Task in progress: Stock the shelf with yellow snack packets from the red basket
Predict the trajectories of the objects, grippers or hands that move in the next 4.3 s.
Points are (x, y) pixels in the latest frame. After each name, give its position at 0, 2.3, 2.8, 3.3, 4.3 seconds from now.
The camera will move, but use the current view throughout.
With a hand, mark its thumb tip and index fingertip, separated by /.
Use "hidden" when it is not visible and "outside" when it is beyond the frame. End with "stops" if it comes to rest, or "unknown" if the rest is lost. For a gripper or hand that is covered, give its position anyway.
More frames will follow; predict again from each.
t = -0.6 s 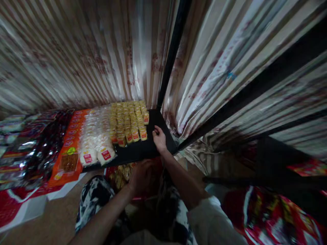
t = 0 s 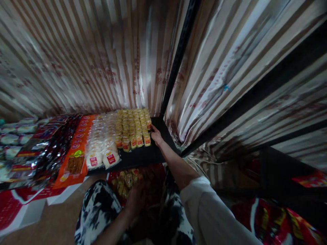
yellow snack packet with red label: hidden hidden hidden (145, 175) (155, 130)
left hand: (144, 189)/(150, 186) (142, 208)/(143, 204) (143, 212)/(144, 210) unknown

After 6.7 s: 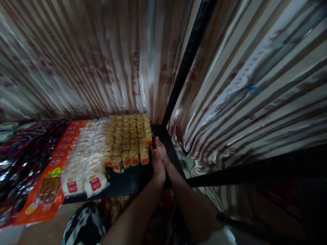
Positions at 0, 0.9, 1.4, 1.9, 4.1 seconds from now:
right hand: (155, 139)/(150, 137) (158, 128)/(150, 129) (158, 125)/(150, 126) (158, 125)/(150, 125) outside

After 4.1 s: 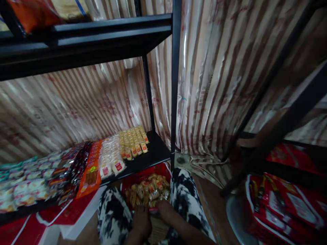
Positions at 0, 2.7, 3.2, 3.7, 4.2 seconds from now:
yellow snack packet with red label: hidden hidden hidden (147, 159) (150, 153)
left hand: (147, 222)/(148, 210) (147, 192)/(151, 189) (143, 176)/(147, 176) (142, 159)/(142, 158) (147, 153)/(147, 153)
right hand: (157, 214)/(156, 210) (146, 187)/(144, 183) (148, 186)/(146, 184) (147, 161)/(148, 161) (150, 152)/(149, 149)

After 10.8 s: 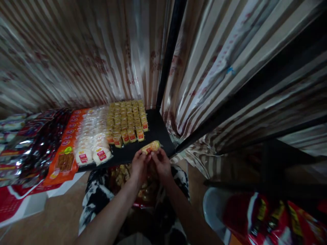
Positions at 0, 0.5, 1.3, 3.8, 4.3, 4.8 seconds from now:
yellow snack packet with red label: (151, 148) (151, 130) (147, 129) stops
left hand: (146, 151)/(143, 150) (150, 144)/(150, 143) (144, 144)/(144, 139) unknown
right hand: (153, 152)/(155, 149) (153, 132)/(153, 128) (146, 131)/(147, 126) (129, 162)/(129, 159) (134, 175)/(132, 172) (147, 163)/(150, 155)

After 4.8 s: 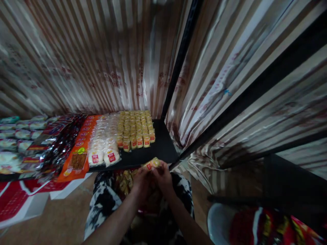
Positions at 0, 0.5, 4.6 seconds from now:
yellow snack packet with red label: (152, 164) (155, 146) (152, 141)
left hand: (149, 167)/(150, 166) (156, 158)/(154, 155) (144, 180)/(145, 173)
right hand: (153, 166)/(156, 159) (158, 147)/(160, 140) (147, 178)/(144, 169)

